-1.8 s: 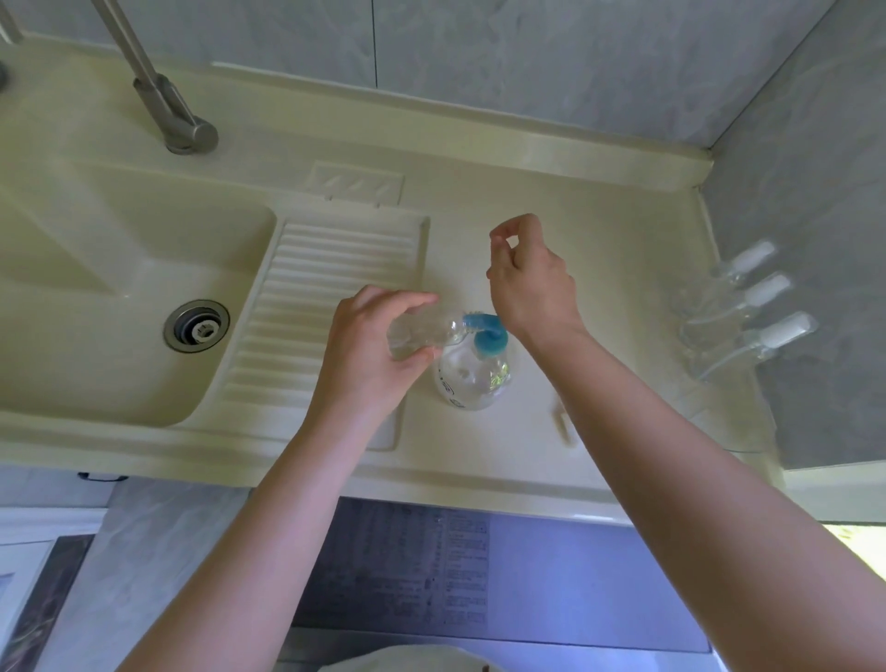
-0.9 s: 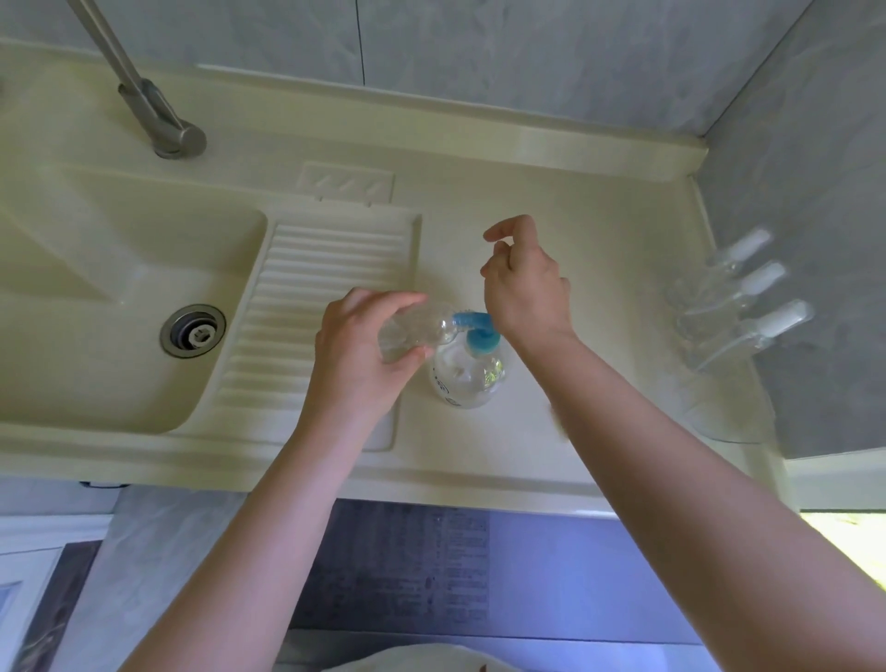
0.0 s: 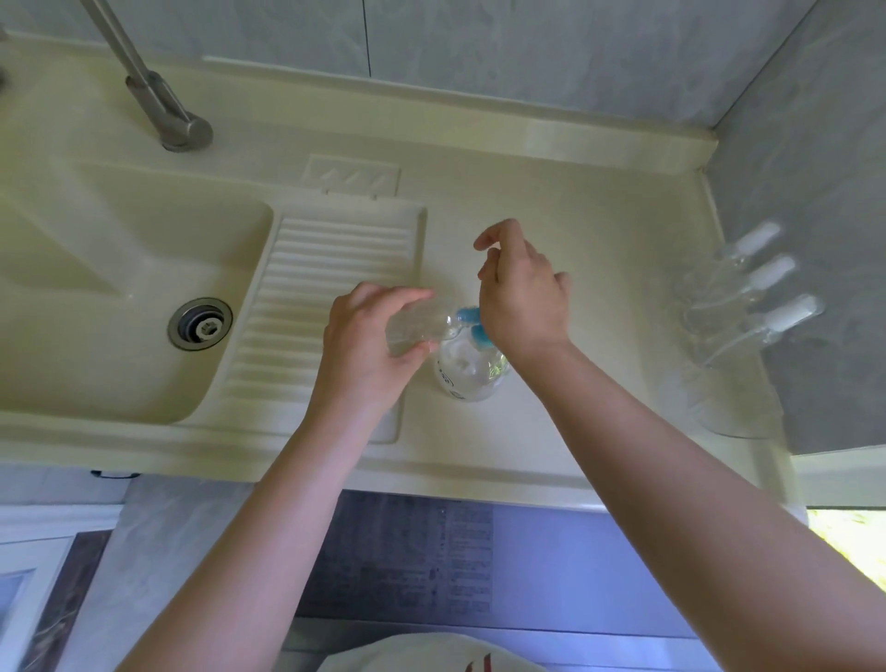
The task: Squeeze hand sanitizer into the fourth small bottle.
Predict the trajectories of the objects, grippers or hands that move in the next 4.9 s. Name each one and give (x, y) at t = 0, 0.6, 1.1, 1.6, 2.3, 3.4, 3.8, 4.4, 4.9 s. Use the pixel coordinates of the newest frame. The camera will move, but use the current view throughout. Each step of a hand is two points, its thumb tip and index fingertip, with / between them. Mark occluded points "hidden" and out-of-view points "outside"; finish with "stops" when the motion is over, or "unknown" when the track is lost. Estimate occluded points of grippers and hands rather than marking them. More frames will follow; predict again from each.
right hand: (508, 263)/(488, 244) (499, 266)/(483, 254) (507, 259)/(493, 253) (510, 281)/(491, 274) (517, 284)/(496, 271) (508, 281)/(489, 271) stops

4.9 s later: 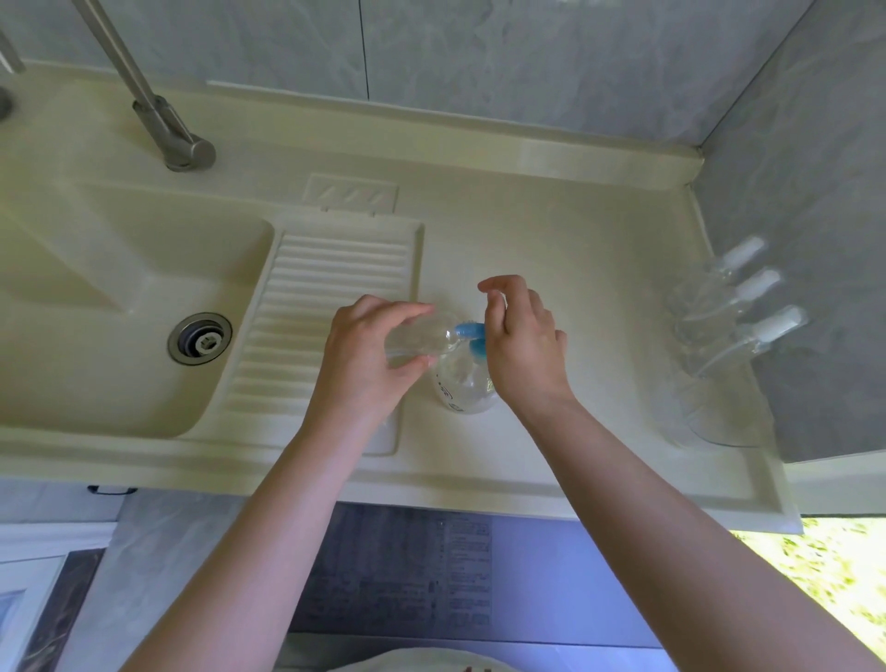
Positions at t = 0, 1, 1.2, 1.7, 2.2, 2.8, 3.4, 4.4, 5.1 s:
right hand: (499, 294)/(485, 288) (497, 296)/(485, 286) (496, 287)/(491, 281) (490, 289)/(492, 266) (497, 288)/(492, 272) (498, 300)/(482, 288) (497, 298)/(482, 290) (500, 307)/(471, 289) (494, 301)/(485, 279)

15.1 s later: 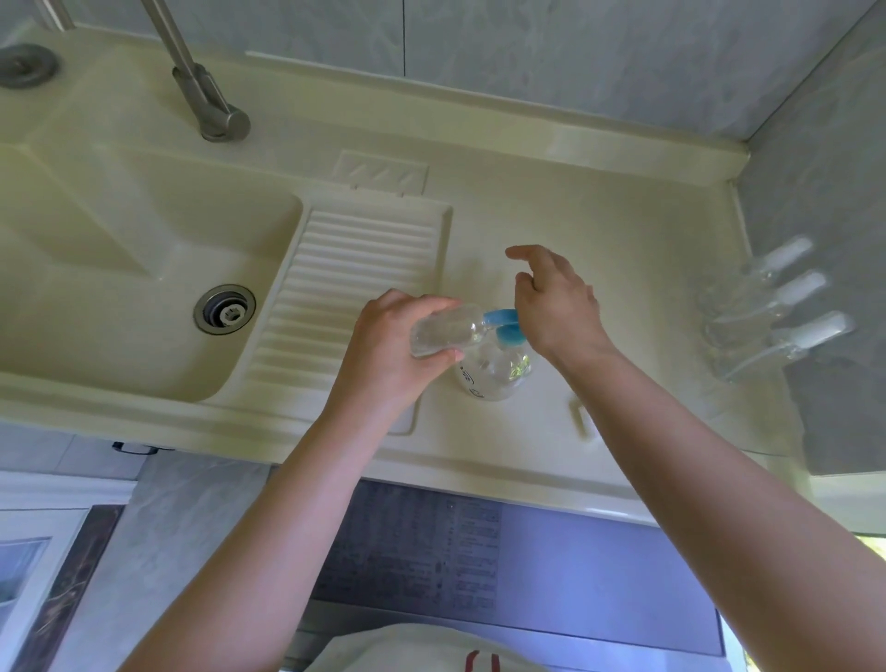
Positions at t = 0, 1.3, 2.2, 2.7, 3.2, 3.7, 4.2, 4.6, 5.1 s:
right hand: (530, 277)/(509, 250) (531, 288)/(503, 261) (532, 291)/(502, 267) (528, 276)/(501, 263) (542, 229)/(531, 218) (519, 257)/(502, 250) (514, 261)/(498, 253) (513, 262)/(499, 255) (509, 271)/(496, 259)

